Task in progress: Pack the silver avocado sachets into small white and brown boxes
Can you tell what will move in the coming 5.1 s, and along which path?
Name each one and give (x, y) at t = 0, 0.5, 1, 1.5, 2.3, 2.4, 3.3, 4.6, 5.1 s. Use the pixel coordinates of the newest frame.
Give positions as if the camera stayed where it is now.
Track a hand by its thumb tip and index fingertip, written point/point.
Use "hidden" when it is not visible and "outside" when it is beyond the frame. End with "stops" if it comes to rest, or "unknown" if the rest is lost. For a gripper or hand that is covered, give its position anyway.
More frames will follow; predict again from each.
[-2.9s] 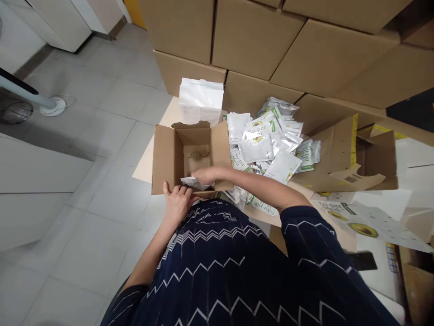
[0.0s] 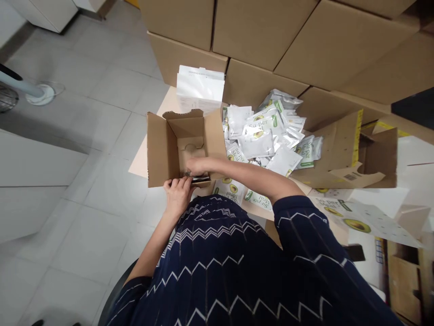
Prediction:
small open brown cardboard box: (186, 149) (184, 148) (185, 151) (186, 151) (202, 159) (203, 159) (201, 158) (196, 164) (212, 180)
silver avocado sachet: (231, 189) (231, 189) (231, 189) (232, 192) (205, 171) (206, 178) (206, 185) (219, 184) (240, 200)
silver avocado sachet: (235, 152) (235, 152) (235, 152) (235, 152) hidden hidden hidden (243, 157) (271, 156)
left hand: (194, 186)/(193, 178) (194, 185)/(194, 173) (191, 183)/(194, 173) (194, 183)/(198, 180) (205, 197)/(212, 193) (205, 197)/(212, 193) (205, 194)/(206, 190) (210, 195)/(212, 194) (229, 214)/(230, 210)
right hand: (192, 176)/(194, 175) (195, 164)/(185, 157) (235, 192)/(238, 178) (239, 188)/(237, 185) (209, 159)/(202, 163) (201, 166)/(194, 170) unknown

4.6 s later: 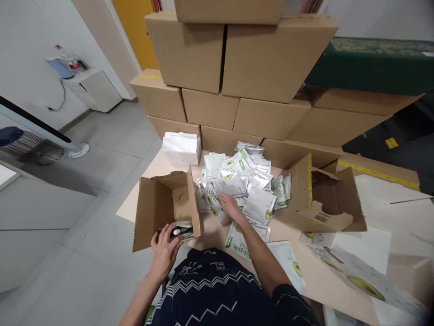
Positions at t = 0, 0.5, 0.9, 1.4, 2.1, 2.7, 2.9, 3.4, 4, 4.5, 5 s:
small open brown cardboard box: (170, 207) (181, 223) (186, 228) (188, 231) (210, 222) (208, 220) (205, 220) (204, 220) (206, 225) (205, 219) (209, 219)
silver avocado sachet: (182, 228) (196, 244) (199, 250) (200, 256) hidden hidden hidden hidden hidden hidden hidden
silver avocado sachet: (216, 199) (233, 199) (238, 191) (241, 179) (208, 242) (212, 246) (212, 247) (210, 235) (210, 236) (209, 233) hidden
silver avocado sachet: (259, 205) (259, 205) (259, 205) (259, 205) (259, 205) (259, 205) (259, 205) (259, 193) (266, 195) (208, 216) (205, 231)
left hand: (179, 240)/(183, 238) (196, 263)/(199, 259) (200, 271)/(203, 267) (199, 277)/(204, 272) (213, 267)/(216, 263) (212, 263)/(210, 259) (211, 262)/(209, 257) (207, 261)/(208, 258) (206, 260)/(206, 259) (211, 261)/(209, 260) (214, 263)/(211, 258)
right hand: (219, 198)/(217, 199) (242, 195)/(239, 195) (250, 199)/(248, 191) (265, 191)/(264, 187) (204, 240)/(202, 237) unknown

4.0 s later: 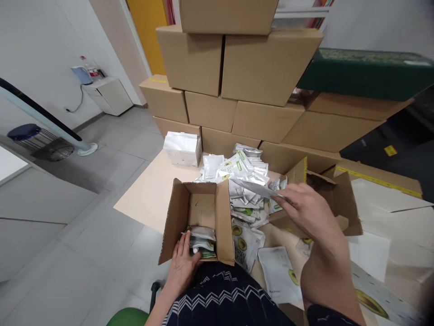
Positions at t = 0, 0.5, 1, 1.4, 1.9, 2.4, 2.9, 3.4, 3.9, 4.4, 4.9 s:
silver avocado sachet: (256, 188) (199, 208) (197, 227) (198, 228) (200, 224) (199, 226) (201, 225) hidden hidden hidden hidden
silver avocado sachet: hidden hidden hidden hidden (241, 185) (238, 185) (224, 165) (196, 217) (199, 222) stops
silver avocado sachet: hidden hidden hidden hidden hidden hidden hidden (249, 189) (249, 189) (241, 185) (241, 171)
left hand: (196, 257)/(196, 256) (201, 257)/(199, 256) (203, 259)/(201, 255) (205, 260)/(205, 250) stops
right hand: (273, 196)/(273, 201) (209, 211)/(212, 217) (207, 226)/(206, 226) (202, 232)/(204, 232) (237, 181)/(241, 179) (240, 186)/(240, 190) (251, 176)/(246, 168) (204, 216)/(199, 213) (201, 219)/(201, 221) (237, 189)/(240, 192) (253, 183)/(257, 189)

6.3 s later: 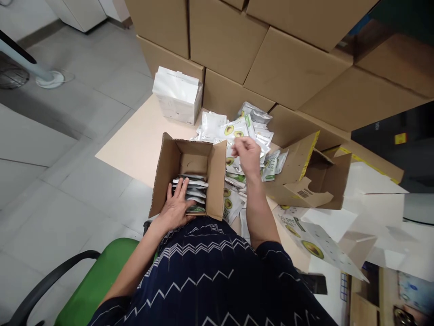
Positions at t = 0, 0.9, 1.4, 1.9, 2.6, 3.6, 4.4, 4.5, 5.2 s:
silver avocado sachet: hidden (194, 163) (195, 163) (195, 169) (198, 181) hidden hidden hidden hidden
silver avocado sachet: (236, 133) (239, 139) (250, 135) (217, 146) (190, 172) (194, 175) (195, 174) (195, 175) hidden
silver avocado sachet: hidden hidden hidden (237, 137) (237, 137) (236, 138) (249, 122) (222, 151) (192, 174)
left hand: (193, 215)/(194, 205) (195, 220)/(196, 207) (191, 154)/(183, 149) (194, 155)/(187, 149) (186, 184)/(191, 183) (188, 184)/(191, 175) (188, 184)/(192, 175) (188, 184)/(192, 176) (188, 184)/(189, 172)
right hand: (229, 143)/(226, 145) (246, 154)/(250, 158) (257, 152)/(256, 152) (238, 162)/(233, 156) (195, 169)/(192, 170) (245, 140)/(248, 138) (259, 141)/(257, 137) (234, 155)/(229, 154) (198, 173)/(197, 174)

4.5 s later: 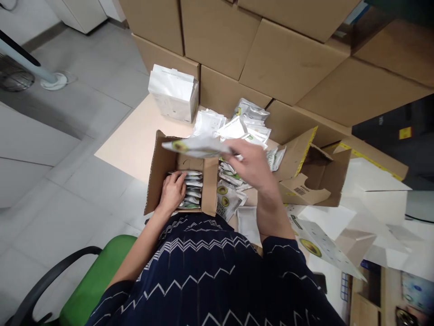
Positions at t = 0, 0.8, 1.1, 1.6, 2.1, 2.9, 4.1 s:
silver avocado sachet: (199, 146) (185, 171) (185, 171) (188, 169) (188, 169) hidden hidden
silver avocado sachet: hidden (231, 154) (231, 154) (231, 154) (228, 154) (181, 161) (189, 166)
silver avocado sachet: hidden (247, 152) (247, 152) (247, 152) (247, 152) (247, 152) (235, 155)
left hand: (182, 182)/(187, 173) (183, 181)/(184, 170) (184, 181)/(186, 168) (183, 182)/(185, 169) (183, 182)/(185, 170) (184, 182)/(185, 170) (182, 183)/(182, 166)
right hand: (223, 152)/(219, 151) (193, 170)/(193, 171) (191, 171)/(192, 173) (226, 150)/(227, 162) (229, 158)/(231, 162) (194, 159)/(188, 160) (239, 156)/(254, 148)

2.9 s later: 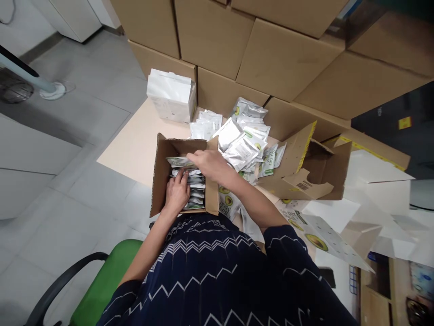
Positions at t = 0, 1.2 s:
right hand: (196, 160)/(190, 161) (240, 155)/(254, 146)

